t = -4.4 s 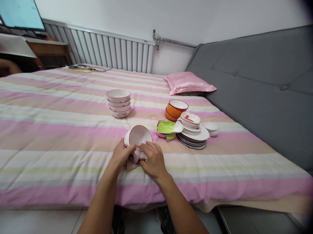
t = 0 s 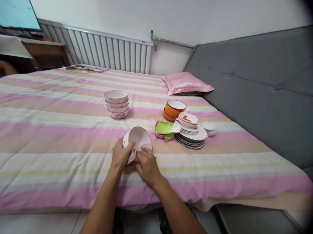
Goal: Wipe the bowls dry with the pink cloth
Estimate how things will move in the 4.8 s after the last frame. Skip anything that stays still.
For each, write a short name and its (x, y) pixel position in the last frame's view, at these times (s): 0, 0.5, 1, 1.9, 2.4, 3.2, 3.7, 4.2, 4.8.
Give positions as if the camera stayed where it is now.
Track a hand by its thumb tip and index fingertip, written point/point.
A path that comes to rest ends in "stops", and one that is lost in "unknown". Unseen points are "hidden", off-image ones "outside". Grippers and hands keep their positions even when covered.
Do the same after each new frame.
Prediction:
right hand: (137, 160)/(132, 162) (144, 158)/(138, 159) (138, 158)/(135, 162) (143, 158)/(138, 160) (138, 159)/(135, 160) (138, 158)/(137, 162) (144, 160)/(139, 160) (140, 158)/(138, 161) (140, 160)/(137, 161)

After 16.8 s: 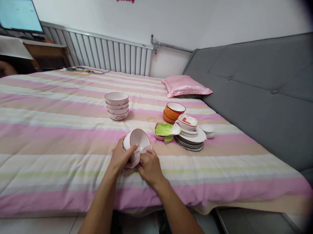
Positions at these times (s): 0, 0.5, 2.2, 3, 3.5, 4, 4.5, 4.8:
white bowl with red rim: (136, 142) (137, 142) (135, 142) (141, 142) (140, 145) (141, 148) (139, 148) (136, 147)
pink cloth: (135, 160) (135, 160) (137, 161) (143, 159) (145, 161) (147, 164) stops
left hand: (137, 143)/(129, 136) (137, 143)/(129, 136) (128, 142)/(126, 141) (136, 151)/(131, 130) (133, 156)/(132, 132) (134, 158)/(137, 134) (133, 156)/(135, 133) (132, 152)/(128, 132)
right hand: (137, 163)/(136, 164) (137, 163)/(135, 165) (148, 148)/(150, 153) (153, 143)/(149, 148) (156, 142)/(152, 141) (159, 141)/(157, 137) (158, 140)/(156, 136) (154, 141)/(151, 138)

